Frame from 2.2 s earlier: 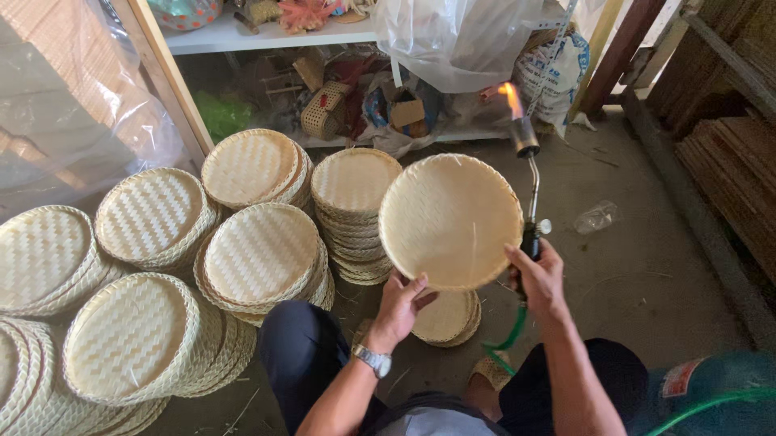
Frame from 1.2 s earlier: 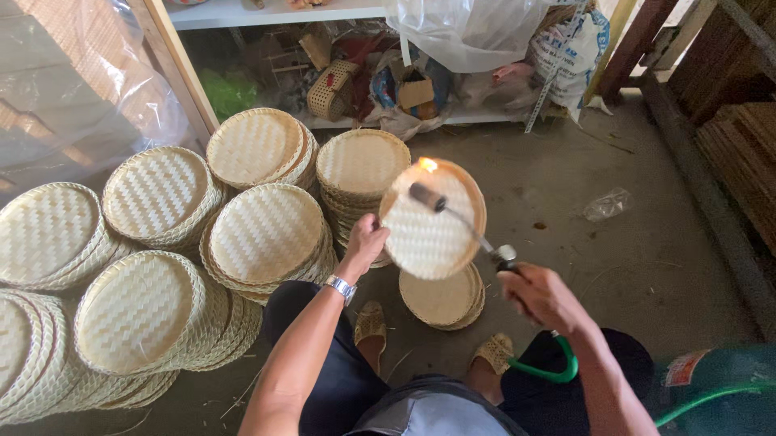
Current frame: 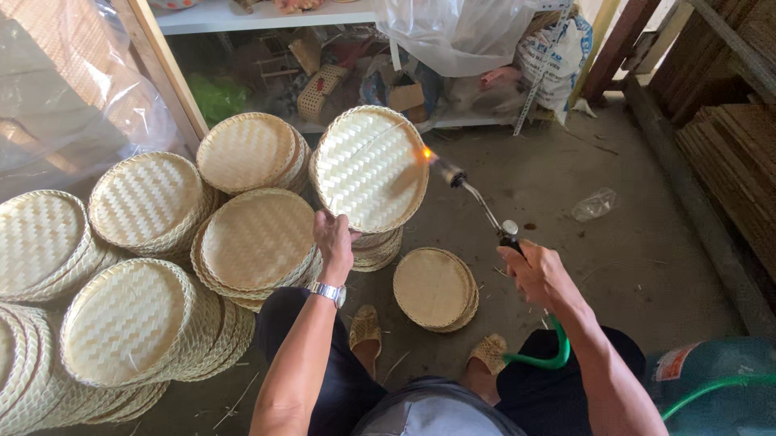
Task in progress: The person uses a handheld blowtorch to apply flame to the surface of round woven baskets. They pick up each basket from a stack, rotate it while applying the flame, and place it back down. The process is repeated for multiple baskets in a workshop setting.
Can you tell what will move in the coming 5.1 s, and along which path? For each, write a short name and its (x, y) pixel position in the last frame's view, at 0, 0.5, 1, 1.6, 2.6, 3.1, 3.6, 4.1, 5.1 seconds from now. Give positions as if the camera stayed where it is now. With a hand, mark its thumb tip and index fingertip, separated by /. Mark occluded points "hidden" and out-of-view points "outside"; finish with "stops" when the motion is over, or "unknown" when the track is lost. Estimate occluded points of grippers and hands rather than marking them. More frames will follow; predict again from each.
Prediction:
blowtorch with green hose: (492, 218) (492, 214) (495, 216) (475, 214) (559, 245) (529, 239) (542, 265) (506, 227) (488, 247)
round woven bamboo basket: (371, 170) (374, 174) (384, 178) (413, 190) (445, 198) (425, 202) (394, 195) (402, 191) (357, 167)
left hand: (344, 216)/(338, 215) (346, 220)/(341, 218) (351, 221)/(346, 223) (368, 221)/(353, 201) (433, 189)/(429, 193) (392, 187)/(396, 191) (334, 186)/(341, 183) (350, 200)/(354, 196) (308, 200)/(317, 188)
right hand: (506, 251)/(513, 273) (509, 242)/(519, 268) (508, 249)/(517, 275) (494, 247)/(501, 272) (565, 290)/(561, 315) (552, 281)/(548, 307) (564, 298)/(564, 331) (525, 262)/(529, 290) (515, 282)/(522, 308)

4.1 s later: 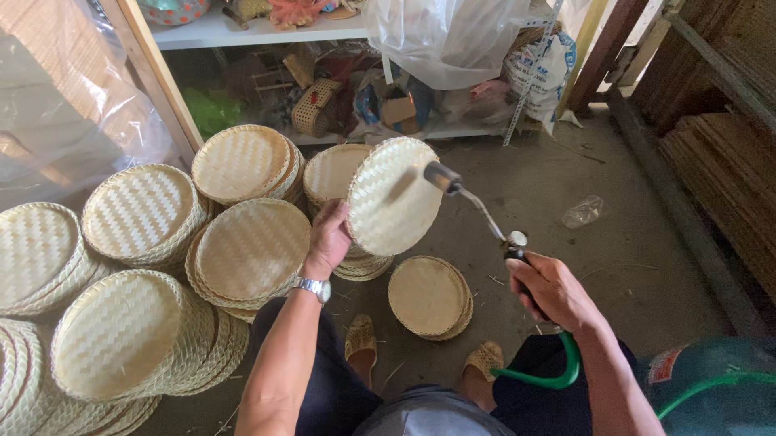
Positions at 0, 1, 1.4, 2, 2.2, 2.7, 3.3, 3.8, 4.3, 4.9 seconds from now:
blowtorch with green hose: (495, 228) (479, 248) (492, 238) (498, 230) (497, 232) (502, 225) (500, 215) (496, 251) (505, 224) (515, 206)
round woven bamboo basket: (394, 196) (351, 174) (351, 172) (352, 179) (355, 192) (362, 202) (398, 201) (396, 173) (395, 175) (369, 114)
left hand: (343, 206)/(347, 202) (302, 208)/(311, 196) (293, 199)/(300, 188) (283, 189)/(288, 185) (290, 190)/(293, 189) (311, 194)/(316, 192) (366, 200)/(372, 193) (348, 182)/(356, 173) (352, 177)/(358, 169) (367, 145)/(369, 138)
right hand: (514, 261)/(519, 289) (506, 282)/(514, 307) (517, 271)/(520, 296) (523, 260)/(527, 285) (521, 261)/(527, 287) (529, 251)/(532, 278) (524, 242)/(531, 272) (521, 274)/(531, 302) (521, 252)/(528, 279) (529, 239)/(528, 260)

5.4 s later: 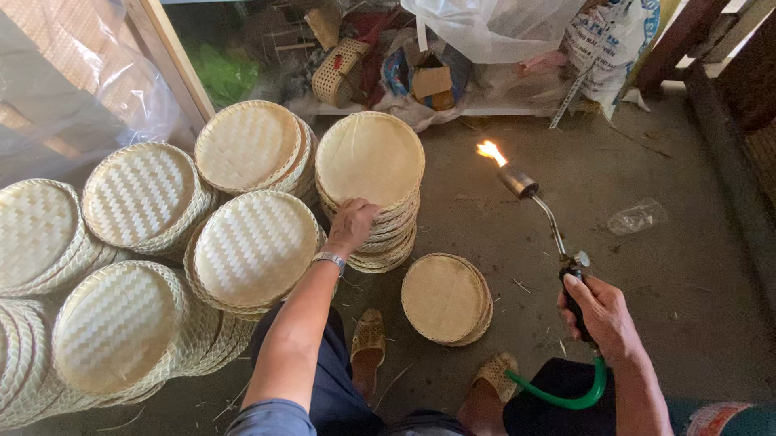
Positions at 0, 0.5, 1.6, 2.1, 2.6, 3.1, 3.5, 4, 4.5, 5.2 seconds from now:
blowtorch with green hose: (558, 239) (547, 225) (551, 214) (584, 235) (506, 306) (486, 302) (498, 289) (518, 260) (529, 266) (527, 242)
round woven bamboo basket: (370, 161) (355, 166) stops
round woven bamboo basket: (443, 297) (443, 297) (435, 303) (455, 225) (370, 170) (359, 169) (367, 170) (383, 182) (393, 199) (400, 203)
left hand: (371, 216)/(376, 211) (392, 218)/(389, 197) (422, 327)/(418, 327) (405, 275)/(396, 263) (341, 238)/(331, 231) (335, 239)/(323, 230) (337, 240)/(322, 228) (344, 243)/(328, 226) (340, 244)/(331, 229) (344, 244)/(338, 232)
right hand: (571, 280)/(564, 302) (556, 255)/(550, 278) (557, 250)/(549, 268) (586, 282)/(576, 286) (524, 360)/(522, 359) (505, 349)/(508, 368) (511, 335)/(513, 351) (533, 302)/(542, 327) (547, 302)/(556, 333) (553, 282)/(559, 314)

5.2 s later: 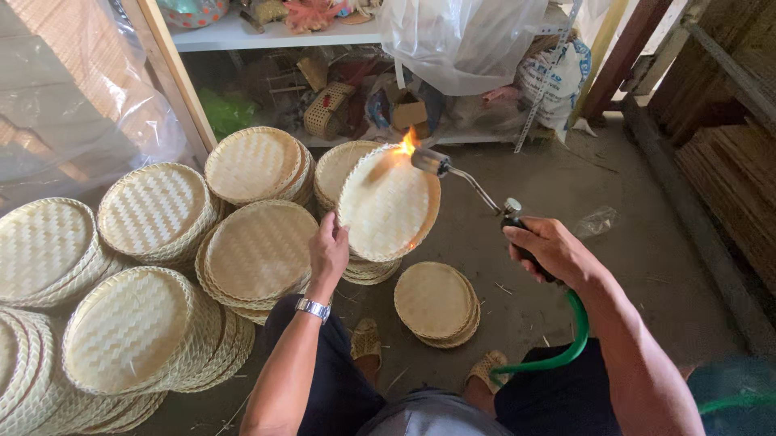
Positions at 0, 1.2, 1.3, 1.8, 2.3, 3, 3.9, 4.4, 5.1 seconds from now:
blowtorch with green hose: (491, 202) (499, 231) (503, 249) (464, 225) (546, 223) (564, 232) (481, 275) (472, 271) (473, 254)
round woven bamboo basket: (388, 202) (388, 222) (389, 220) (397, 228) (419, 209) (493, 275) (413, 220) (356, 176) (357, 184)
left hand: (346, 226)/(340, 217) (344, 225)/(340, 210) (342, 226)/(340, 213) (359, 229)/(358, 223) (380, 246)/(377, 249) (425, 287)/(395, 260) (375, 241)/(369, 240) (342, 229)/(331, 223) (333, 230)/(323, 227)
right hand: (513, 230)/(520, 256) (518, 260)/(526, 282) (519, 272)/(527, 295) (493, 255)/(502, 278) (537, 260)/(541, 273) (539, 279)/(553, 281) (505, 307)/(505, 306) (490, 308)/(497, 314) (492, 281)/(503, 299)

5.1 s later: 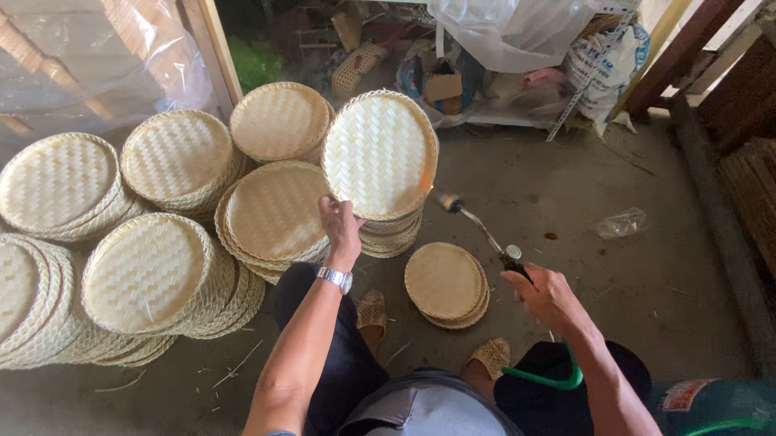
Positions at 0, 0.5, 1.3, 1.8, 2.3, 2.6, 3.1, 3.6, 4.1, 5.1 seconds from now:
blowtorch with green hose: (492, 241) (515, 230) (529, 226) (526, 230) (565, 225) (580, 244) (606, 259) (543, 246) (515, 263) (536, 249)
round woven bamboo basket: (380, 155) (391, 168) (403, 186) (408, 198) (449, 250) (470, 304) (482, 236) (456, 187) (423, 139) (401, 145)
left hand: (349, 200)/(339, 196) (348, 201)/(344, 193) (352, 202)/(350, 194) (360, 204)/(357, 200) (423, 253)/(432, 233) (443, 305)/(455, 294) (461, 244)/(459, 247) (417, 191)/(426, 198) (369, 165)/(377, 149) (327, 159)/(338, 146)
right hand: (509, 272)/(518, 291) (531, 259)/(539, 283) (544, 253)/(550, 282) (534, 254)/(539, 283) (568, 257)/(564, 284) (584, 279)/(577, 299) (610, 297)/(596, 310) (553, 290)/(553, 316) (533, 305)/(537, 332) (555, 280)/(559, 309)

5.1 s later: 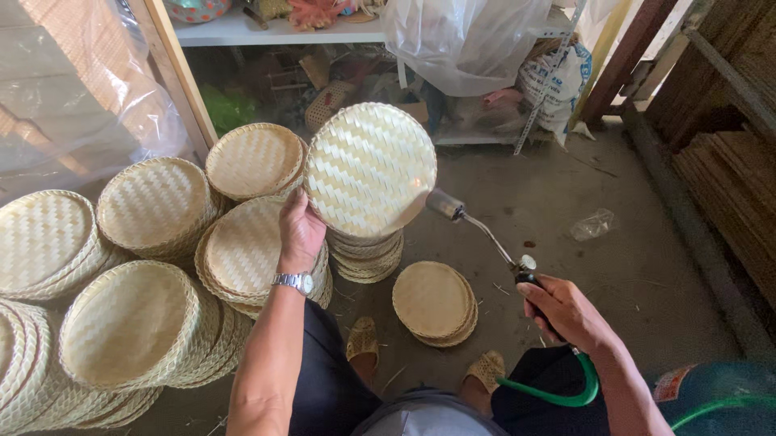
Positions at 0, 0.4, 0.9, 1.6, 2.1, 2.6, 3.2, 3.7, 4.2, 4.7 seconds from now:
blowtorch with green hose: (504, 253) (507, 243) (511, 233) (516, 224) (519, 228) (515, 224) (493, 255) (518, 230) (511, 258) (541, 216)
round woven bamboo basket: (370, 170) (368, 183) (372, 201) (381, 212) (397, 214) (412, 211) (400, 175) (402, 181) (403, 170) (415, 140)
left hand: (300, 189)/(310, 176) (300, 190)/(308, 186) (315, 191)/(325, 192) (345, 195)/(352, 195) (370, 200)/(379, 198) (388, 213)/(398, 205) (364, 187)/(370, 176) (353, 185)/(364, 176) (357, 181)/(362, 166) (385, 180)/(392, 170)
right hand: (525, 281)/(532, 308) (529, 277)/(534, 306) (539, 264)/(542, 292) (546, 250)/(553, 281) (546, 252)/(555, 283) (537, 256)/(548, 287) (525, 281)/(538, 310) (541, 254)/(544, 284) (536, 281)/(549, 311) (556, 253)/(553, 279)

